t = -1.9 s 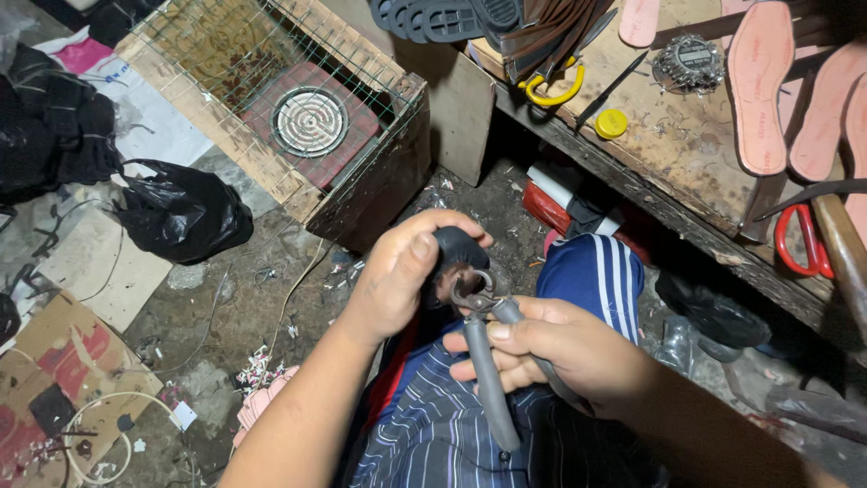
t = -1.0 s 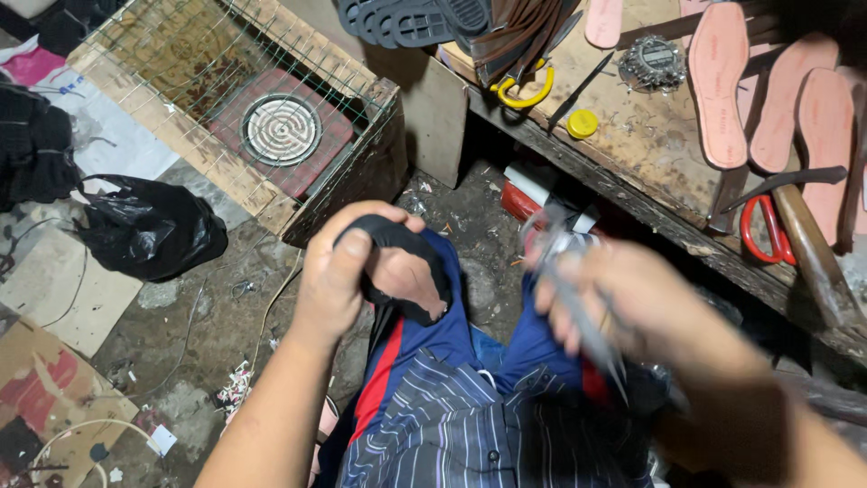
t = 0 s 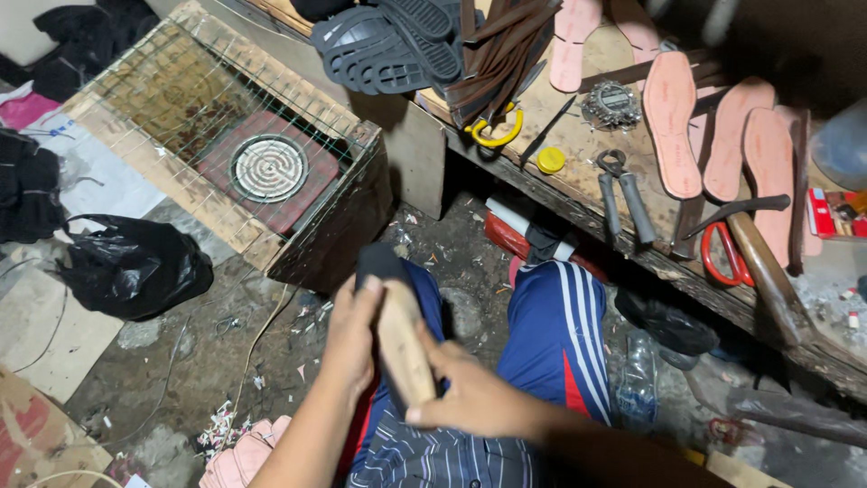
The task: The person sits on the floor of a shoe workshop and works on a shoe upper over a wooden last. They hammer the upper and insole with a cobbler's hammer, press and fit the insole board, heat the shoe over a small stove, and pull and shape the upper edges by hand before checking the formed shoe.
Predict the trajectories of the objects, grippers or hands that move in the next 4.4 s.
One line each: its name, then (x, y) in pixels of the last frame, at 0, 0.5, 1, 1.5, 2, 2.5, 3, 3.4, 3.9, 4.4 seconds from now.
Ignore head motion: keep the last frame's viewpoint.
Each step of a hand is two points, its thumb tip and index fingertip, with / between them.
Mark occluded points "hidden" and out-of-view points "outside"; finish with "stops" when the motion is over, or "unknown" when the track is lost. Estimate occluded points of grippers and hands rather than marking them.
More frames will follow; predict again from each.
black shoe on wooden last: (398, 336) (398, 336) (396, 323) (370, 326) (370, 326) (370, 326) (370, 326) (383, 331) (423, 341) (455, 334)
black strap with brown edges: hidden hidden (583, 39) (390, 268) (446, 325) (422, 287) (403, 318) (427, 356) (449, 353) (474, 304)
left hand: (372, 285)/(375, 271) (405, 319)/(375, 267) (409, 308)/(356, 254) (375, 277)/(388, 278) (448, 339)/(457, 331) (337, 313)/(339, 326) (368, 348)/(380, 349) (381, 352)/(399, 348) (403, 342)/(431, 311) (481, 361)/(468, 296)
right hand: (415, 416)/(423, 322) (477, 156)/(491, 102) (606, 97)/(632, 70) (504, 309)/(494, 293) (460, 278)/(453, 272) (489, 265)/(488, 258) (443, 345)/(426, 349) (453, 352)/(434, 348) (477, 333)/(464, 310) (499, 320)/(494, 306)

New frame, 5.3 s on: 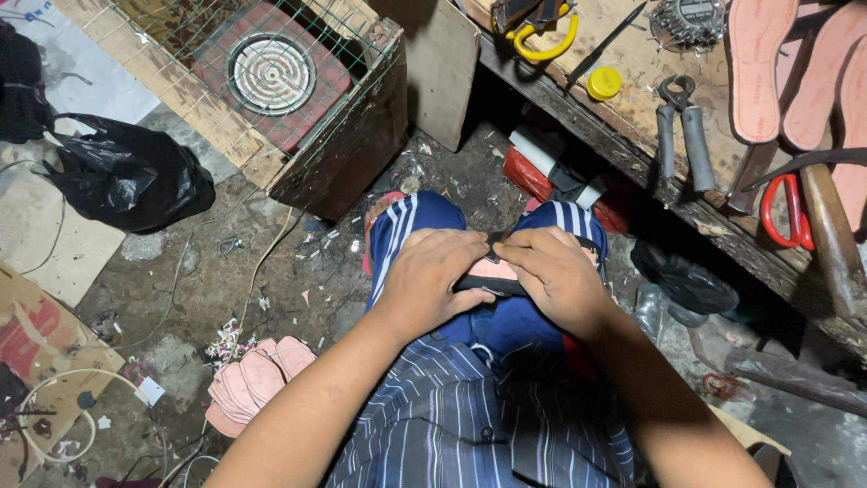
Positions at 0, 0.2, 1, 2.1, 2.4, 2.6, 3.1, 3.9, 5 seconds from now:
black shoe on wooden last: (493, 268) (492, 264) (511, 260) (524, 253) (553, 261) (540, 261) (547, 253) (507, 253) (598, 255)
black strap with brown edges: (493, 249) (493, 247) (490, 257) (487, 264) (494, 265) (489, 256) (491, 253) (489, 270) (502, 266)
wooden-handled cobbler's hammer: (829, 221) (829, 221) (829, 221) (829, 221) (829, 221) (828, 217) (621, 282) (567, 280) (817, 212)
left hand: (488, 303)/(484, 247) (489, 301)/(486, 250) (480, 300)/(472, 289) (477, 290)/(486, 250) (472, 278)/(487, 240) (469, 268)/(483, 234) (493, 284)/(485, 231) (485, 294)/(476, 228) (523, 300)/(516, 224)
right hand: (517, 268)/(501, 249) (518, 267)/(500, 249) (515, 286)/(496, 262) (493, 292)/(498, 274) (594, 248)/(607, 227) (796, 226)/(837, 209) (631, 302)/(633, 266) (577, 322)/(575, 275) (794, 227)/(843, 207)

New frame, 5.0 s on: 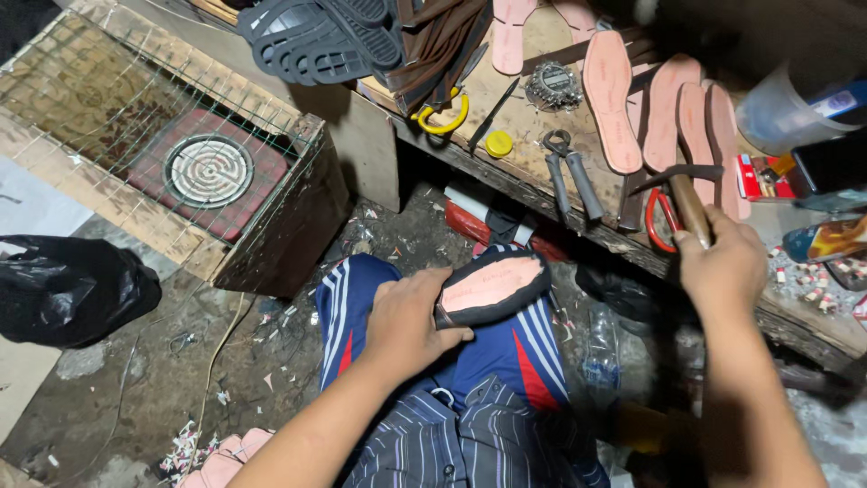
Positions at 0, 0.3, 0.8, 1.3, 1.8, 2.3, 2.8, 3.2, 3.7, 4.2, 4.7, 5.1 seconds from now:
black shoe on wooden last: (474, 294) (463, 296) (429, 307) (493, 271) hidden hidden hidden hidden hidden hidden hidden hidden
black strap with brown edges: (443, 313) (482, 308) (435, 297) (477, 250) hidden hidden hidden hidden hidden hidden hidden hidden
bare wooden shoe last: hidden hidden hidden hidden hidden hidden hidden (580, 249) (453, 301) (451, 308) (452, 305) (442, 297)
pink insole board: (722, 146) (722, 146) (722, 146) (722, 146) (722, 146) (722, 146) (722, 146) (722, 146) (722, 146) (722, 146) (725, 148) (644, 167)
left hand: (468, 341)/(448, 273) (465, 336)/(457, 271) (426, 319)/(431, 283) (403, 305)/(400, 275) (374, 284)/(369, 266) (378, 281)/(372, 264) (381, 286)/(376, 269) (478, 342)/(462, 272) (404, 324)/(421, 273) (408, 339)/(423, 283) (412, 341)/(419, 281) (401, 336)/(382, 284)
right hand: (680, 235)/(709, 213) (574, 291)/(576, 253) (471, 348)/(465, 296) (547, 315)/(518, 282) outside unknown

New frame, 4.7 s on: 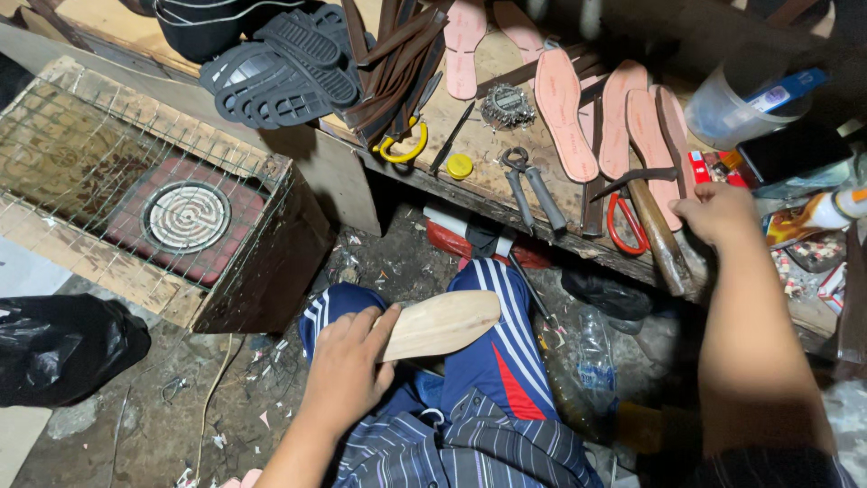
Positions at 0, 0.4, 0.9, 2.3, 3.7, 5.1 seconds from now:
bare wooden shoe last: (427, 327) (418, 319) (388, 325) (411, 319) (382, 322) (395, 334)
pink insole board: (677, 149) (588, 180) (442, 331) (401, 321) (389, 343) (395, 311)
left hand: (390, 365)/(391, 306) (381, 361)/(358, 312) (387, 360)/(370, 308) (376, 366)/(356, 307) (318, 383)/(324, 344) (378, 351)/(365, 299)
right hand: (684, 199)/(694, 193) (664, 222)/(668, 203) (394, 333)/(390, 309) (401, 365)/(373, 327) (471, 319)/(472, 307) (406, 352)/(395, 300)

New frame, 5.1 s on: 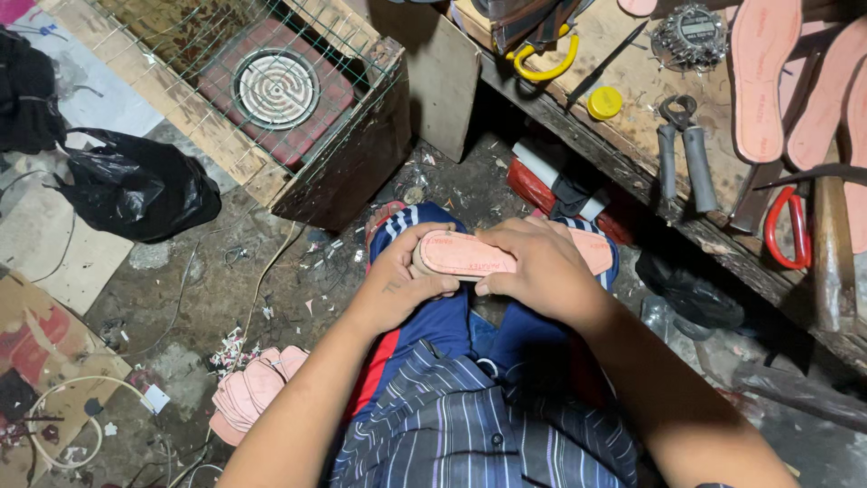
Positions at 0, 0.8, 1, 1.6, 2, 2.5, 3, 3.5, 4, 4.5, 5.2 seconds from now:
grey-handled pincers: (683, 144) (683, 144) (683, 144) (743, 139) (719, 164) (721, 147) stops
bare wooden shoe last: (474, 274) (476, 277) (497, 253) (503, 251) stops
pink insole board: (501, 255) (505, 271) (500, 275) (507, 273) stops
left hand: (454, 286)/(450, 228) (446, 305)/(448, 249) stops
right hand: (481, 295)/(482, 238) (475, 312)/(478, 249) (504, 264)/(505, 203) (779, 167)/(782, 158) (711, 132)/(714, 124) (666, 63)/(727, 36) (729, 58)/(728, 45) (699, 105)/(696, 97) (707, 109)/(707, 101) (687, 117)/(693, 104) (730, 91)/(731, 96)

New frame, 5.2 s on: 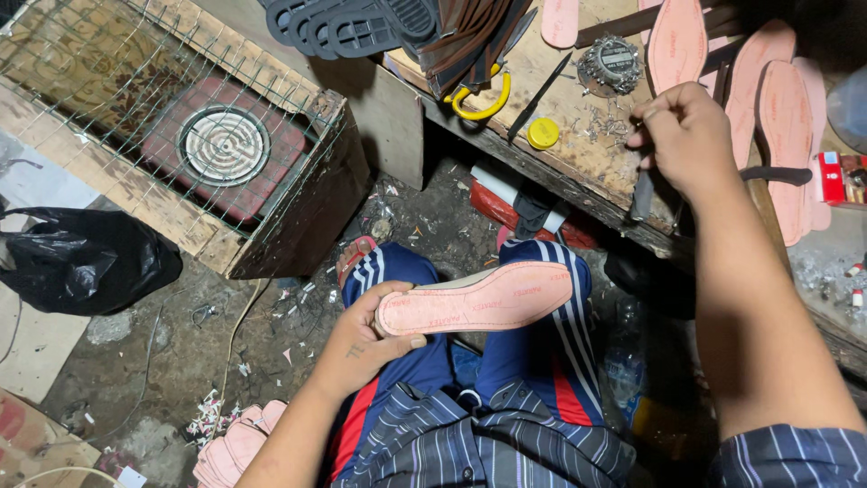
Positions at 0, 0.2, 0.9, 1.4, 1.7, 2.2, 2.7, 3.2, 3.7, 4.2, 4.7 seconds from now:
bare wooden shoe last: (467, 281) (467, 280) (467, 281) (467, 280) (467, 281) (445, 309) (392, 321) (390, 321) (470, 285) (478, 283) (433, 323)
small metal nail: (637, 121) (641, 120) (635, 106) (644, 118) (645, 117) (438, 284) (397, 312) (394, 312) (397, 310) stops
right hand: (654, 109)/(656, 113) (654, 109)/(660, 108) (640, 110)/(642, 105) (653, 115)/(651, 113) (654, 117)/(650, 117) (453, 288)/(452, 283) (408, 312)/(406, 305) (405, 313)/(403, 307) (392, 334)/(391, 327) (392, 324)/(392, 320) (452, 308)/(447, 273)

